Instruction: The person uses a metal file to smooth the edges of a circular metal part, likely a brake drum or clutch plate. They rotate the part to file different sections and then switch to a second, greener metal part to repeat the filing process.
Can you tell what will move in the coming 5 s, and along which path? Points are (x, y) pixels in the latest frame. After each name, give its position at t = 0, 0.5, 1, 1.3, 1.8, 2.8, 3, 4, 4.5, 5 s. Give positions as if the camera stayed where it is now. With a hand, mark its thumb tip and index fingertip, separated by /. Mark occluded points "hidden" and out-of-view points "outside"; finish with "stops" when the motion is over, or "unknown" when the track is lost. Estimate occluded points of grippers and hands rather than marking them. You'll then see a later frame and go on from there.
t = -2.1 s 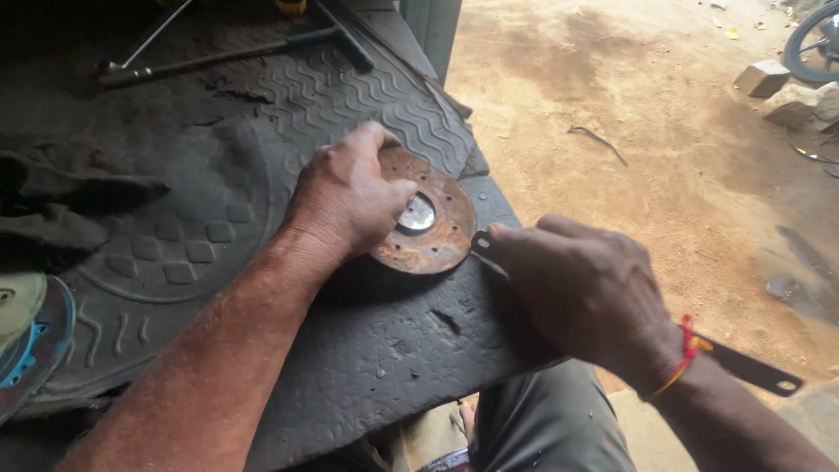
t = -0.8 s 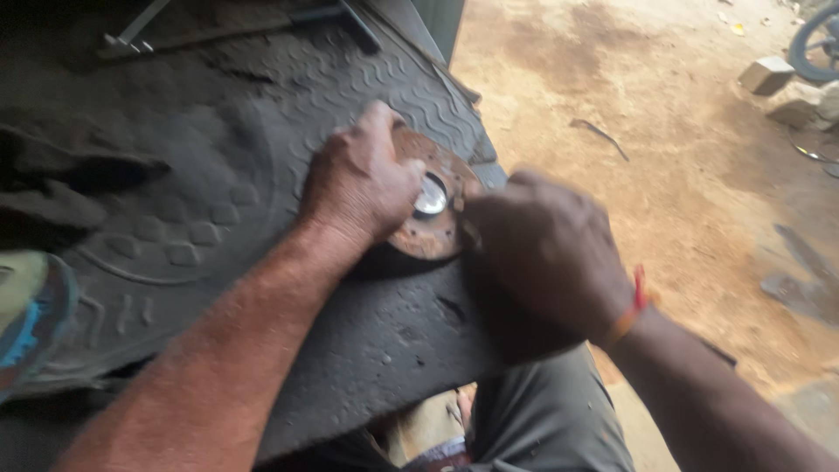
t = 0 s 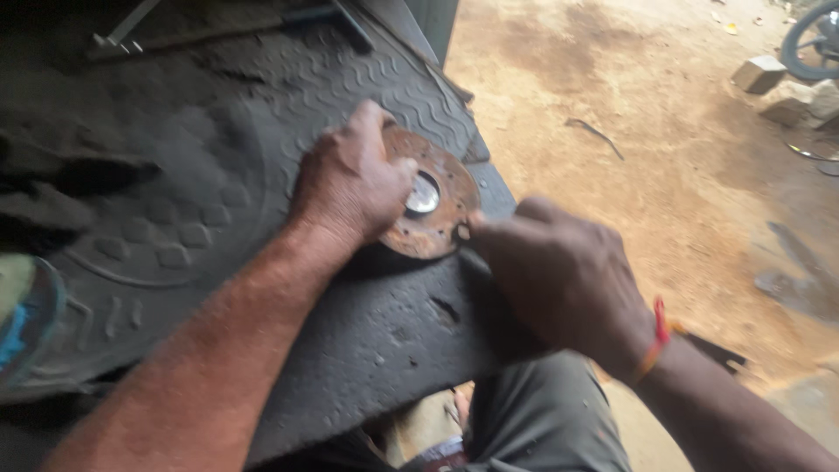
rusty round metal disc: (417, 193) (413, 190) (406, 190) (409, 190) (408, 172) (405, 191) stops
long flat hacksaw blade: (603, 296) (594, 297) (589, 266) (600, 265) (589, 303) (600, 275) (597, 268) (608, 302) (602, 294) (593, 285)
left hand: (402, 165)/(377, 120) (399, 163)/(371, 117) (398, 161)/(368, 116) (400, 163)/(371, 118) (389, 154)/(361, 91) (411, 173)/(366, 119) (403, 168)/(364, 120) (397, 159)/(362, 116) stops
right hand: (487, 241)/(472, 229) (471, 230)/(453, 222) (458, 218)/(442, 215) (463, 205)/(445, 209) (481, 264)/(474, 230) (492, 210)/(486, 195) (480, 209)/(471, 197) (481, 232)/(463, 227) (482, 229)/(462, 227) (469, 223)/(449, 224)

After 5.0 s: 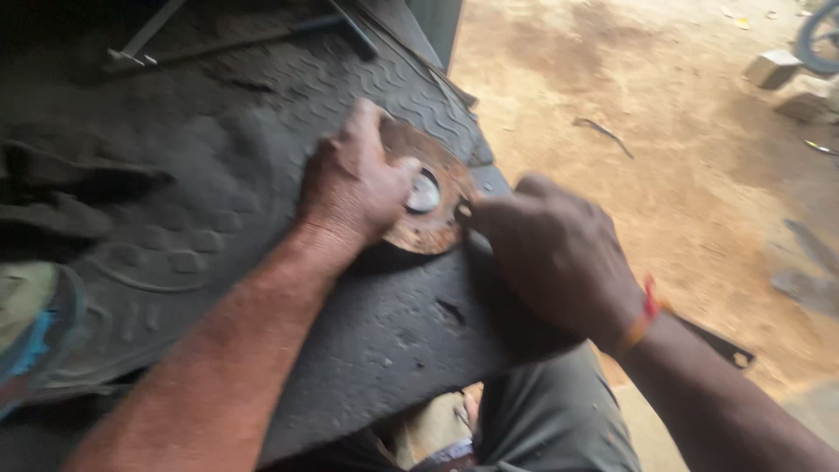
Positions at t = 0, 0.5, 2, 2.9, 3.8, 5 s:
rusty round metal disc: (418, 189) (420, 186) (417, 175) (394, 212) (404, 174) (337, 86)
long flat hacksaw blade: (606, 286) (611, 283) (570, 302) (397, 329) stops
dark dirty rag: (59, 199) (59, 199) (59, 199) (59, 199) (443, 175) (517, 83)
left hand: (410, 161)/(378, 118) (413, 160)/(380, 117) (409, 141)/(380, 104) (416, 142)/(397, 93) (405, 129)/(382, 105) (303, 72)/(307, 49)
right hand: (482, 224)/(462, 224) (489, 232)/(468, 226) (423, 382)/(376, 332) (27, 179)/outside (422, 175)/(411, 158) (464, 77)/(471, 93)

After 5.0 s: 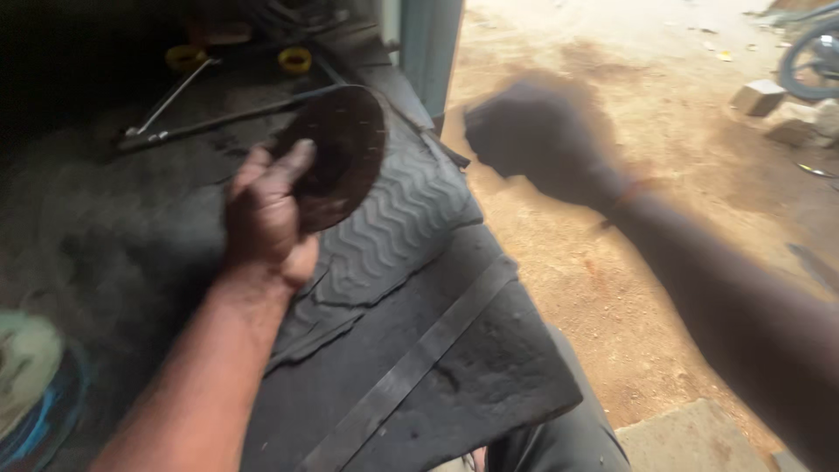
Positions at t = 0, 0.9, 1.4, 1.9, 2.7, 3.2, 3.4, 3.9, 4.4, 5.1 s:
rusty round metal disc: (330, 157) (325, 155) (386, 233) (392, 235) (393, 234) (387, 234) (393, 234) (384, 230) (385, 240) (386, 216)
dark dirty rag: (505, 134) (390, 240) (517, 131) (433, 229) (438, 232) (425, 226) (430, 234) (409, 295) (401, 242) (458, 215)
left hand: (298, 148)/(302, 126) (296, 136)/(299, 110) (371, 194)/(364, 185) (367, 194)/(354, 159) (370, 190)/(364, 167) (377, 192)/(361, 182) (374, 190)/(361, 181) (366, 189)/(359, 174) (360, 170)/(361, 163) (343, 184)/(337, 166)
right hand: (449, 141)/(457, 155) (396, 185)/(388, 179) (494, 119)/(489, 125) (417, 208)/(392, 205) (424, 220)/(404, 214) (401, 225)/(390, 205) (446, 234)/(433, 226) (408, 280)/(367, 286) (389, 211)/(364, 202) (442, 198)/(427, 191)

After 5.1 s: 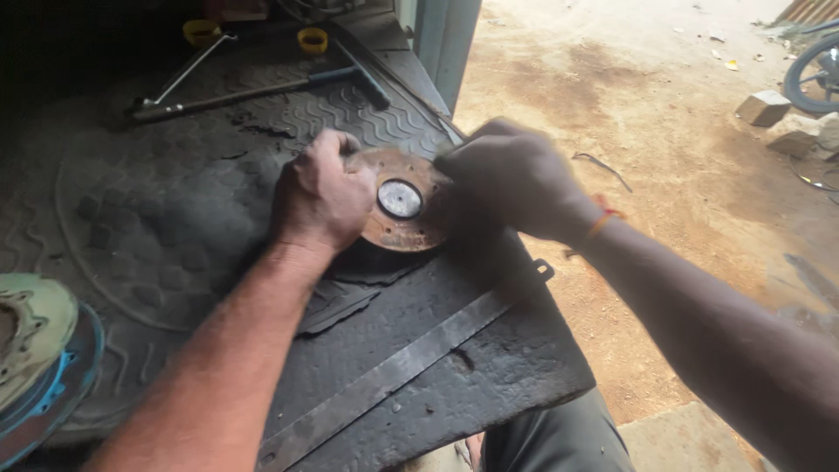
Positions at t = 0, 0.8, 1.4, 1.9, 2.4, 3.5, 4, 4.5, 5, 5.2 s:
rusty round metal disc: (399, 199) (400, 206) (392, 195) (393, 190) (373, 197) (385, 203) (380, 206) (398, 196) (389, 211) (369, 206)
dark dirty rag: (469, 203) (432, 270) (483, 220) (443, 217) (378, 199) (449, 228) (406, 206) (488, 227) (480, 233) (468, 220)
left hand: (358, 164)/(352, 146) (372, 159)/(364, 145) (362, 152)/(353, 141) (369, 146)/(353, 158) (342, 146)/(348, 164) (350, 144)/(347, 169) (359, 131)/(348, 130) (354, 160)/(338, 152) (401, 195)/(378, 131) (379, 183)/(364, 155)
right hand: (458, 182)/(444, 174) (417, 242)/(399, 243) (466, 185)/(449, 187) (428, 187)/(428, 188) (373, 178)/(361, 173) (441, 207)/(414, 207) (412, 202)/(388, 190) (485, 197)/(467, 201) (472, 204)/(460, 198) (465, 205)/(468, 197)

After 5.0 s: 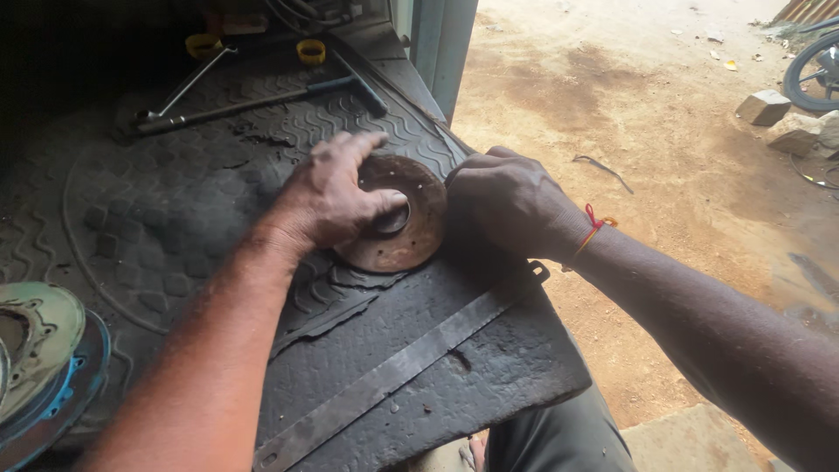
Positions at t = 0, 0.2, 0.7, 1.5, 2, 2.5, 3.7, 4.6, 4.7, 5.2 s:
rusty round metal disc: (387, 214) (368, 209) (373, 208) (370, 205) (370, 212) stops
dark dirty rag: (475, 233) (465, 221) (401, 211) (417, 271) (373, 205) (366, 195) stops
left hand: (399, 198)/(375, 137) (377, 187)/(363, 160) (355, 185)/(353, 132) (368, 185)/(351, 143) (339, 185)/(344, 116) (344, 186)/(342, 120) stops
right hand: (467, 206)/(455, 200) (461, 207)/(463, 199) (412, 195)/(387, 183) (428, 261)/(396, 259) (382, 192)/(342, 169) (393, 193)/(359, 169) stops

